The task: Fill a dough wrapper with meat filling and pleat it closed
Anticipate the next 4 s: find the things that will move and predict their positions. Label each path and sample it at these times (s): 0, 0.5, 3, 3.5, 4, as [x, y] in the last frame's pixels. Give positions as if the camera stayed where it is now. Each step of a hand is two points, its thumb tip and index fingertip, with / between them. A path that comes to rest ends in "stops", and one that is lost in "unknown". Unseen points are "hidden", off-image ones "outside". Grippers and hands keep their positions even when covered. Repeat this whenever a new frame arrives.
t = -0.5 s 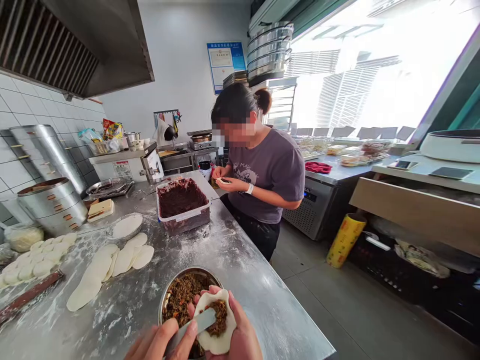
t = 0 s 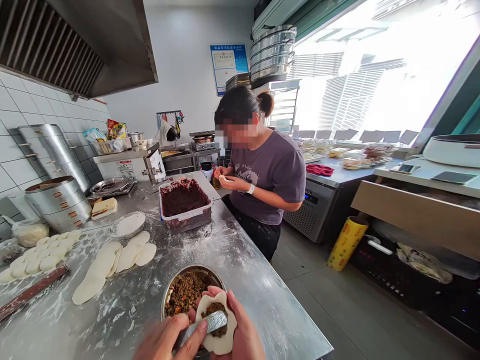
round white dough wrapper: [216, 322] [246, 326] [215, 319] [213, 330] [225, 327]
right hand: [224, 287]/[211, 290] [245, 302]/[237, 290] [222, 287]/[215, 289] [221, 289]/[208, 293] [228, 295]/[222, 290]

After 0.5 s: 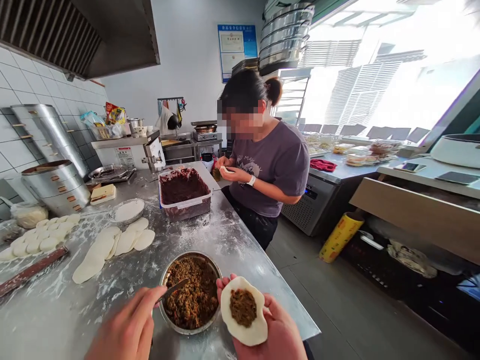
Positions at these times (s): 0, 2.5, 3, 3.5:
round white dough wrapper: [244, 310] [214, 302] [211, 312] [223, 310]
right hand: [244, 288]/[236, 276] [222, 273]/[214, 275] [221, 275]/[207, 277] [228, 281]/[221, 276]

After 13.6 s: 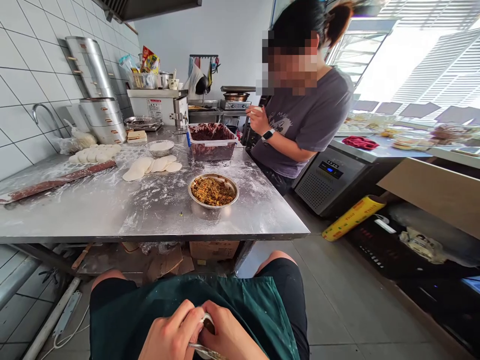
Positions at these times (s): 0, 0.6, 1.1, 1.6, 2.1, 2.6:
flat metal filling spatula: [204, 351] [194, 342] [196, 344] [203, 336] [204, 342] [201, 338]
left hand: [191, 324]/[200, 318] [190, 316]/[196, 314] [189, 321]/[198, 319] [192, 316]/[201, 305] stops
right hand: [203, 333]/[199, 328] [195, 318]/[192, 317] [197, 326]/[196, 323] [206, 311]/[197, 311] [195, 313]/[196, 315] [202, 320]/[196, 308]

